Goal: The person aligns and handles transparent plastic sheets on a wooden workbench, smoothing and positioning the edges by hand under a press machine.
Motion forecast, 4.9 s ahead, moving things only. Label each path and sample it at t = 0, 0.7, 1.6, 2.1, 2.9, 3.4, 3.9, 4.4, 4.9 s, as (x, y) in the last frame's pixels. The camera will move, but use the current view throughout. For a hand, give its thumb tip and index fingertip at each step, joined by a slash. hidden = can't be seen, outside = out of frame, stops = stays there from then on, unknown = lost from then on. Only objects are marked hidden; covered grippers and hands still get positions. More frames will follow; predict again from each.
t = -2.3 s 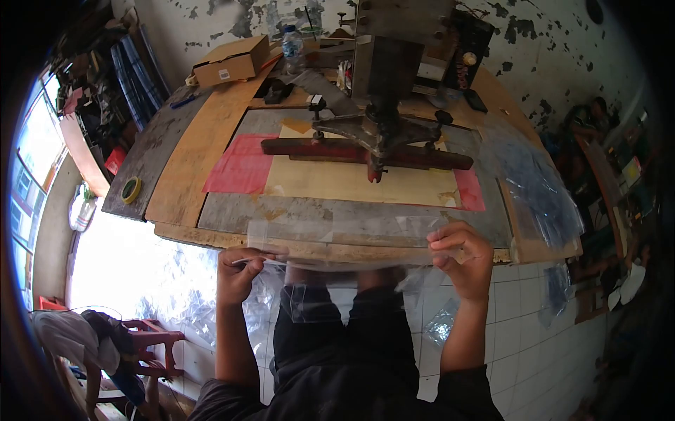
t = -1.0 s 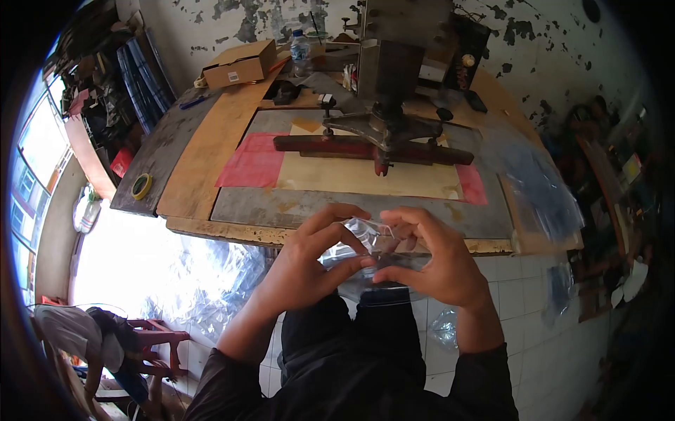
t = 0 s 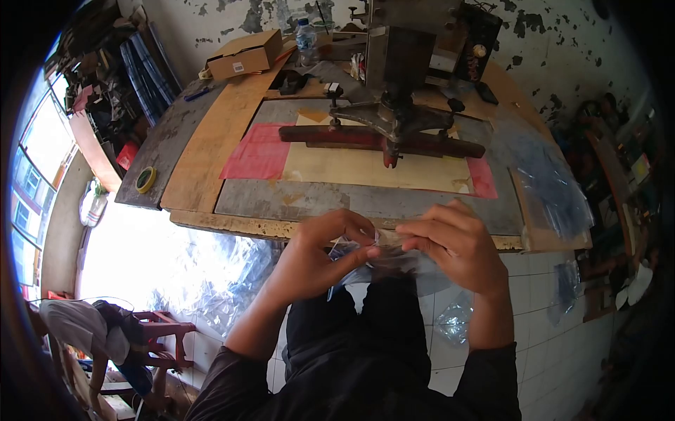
transparent plastic sheet: (388, 259) (377, 218) (456, 262) (457, 270) (454, 271) (449, 276) (448, 273) stops
left hand: (375, 251)/(365, 244) (273, 197)/(281, 199) (357, 223)/(360, 223) (413, 231)/(417, 201) (422, 225)/(427, 211) (416, 225)/(419, 219) (418, 229)/(415, 227) stops
right hand: (411, 245)/(403, 229) (422, 349)/(420, 341) (448, 294)/(432, 250) (428, 253)/(438, 224) (417, 252)/(431, 218) (427, 243)/(438, 214) (418, 252)/(424, 229) (417, 248)/(417, 229) (414, 248)/(415, 230)

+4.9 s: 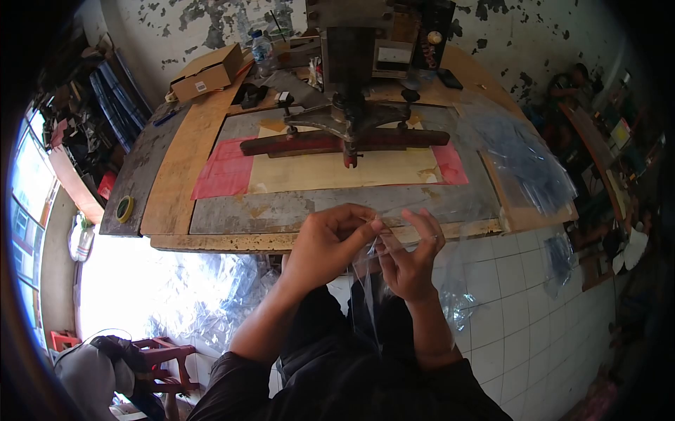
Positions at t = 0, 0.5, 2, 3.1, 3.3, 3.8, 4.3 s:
transparent plastic sheet: (411, 266) (410, 266) (368, 231) (375, 257) (374, 259) (373, 260) (374, 266)
left hand: (377, 224)/(374, 224) (374, 224)/(371, 220) (324, 215)/(318, 201) (364, 236)/(357, 226) (365, 238)/(358, 234) (364, 241)/(354, 242) (355, 248)/(342, 245)
right hand: (379, 246)/(376, 228) (379, 247)/(374, 227) (432, 215)/(433, 204) (393, 219)/(396, 211) (391, 217)/(397, 214) (382, 219)/(386, 216) (382, 222)/(384, 220)

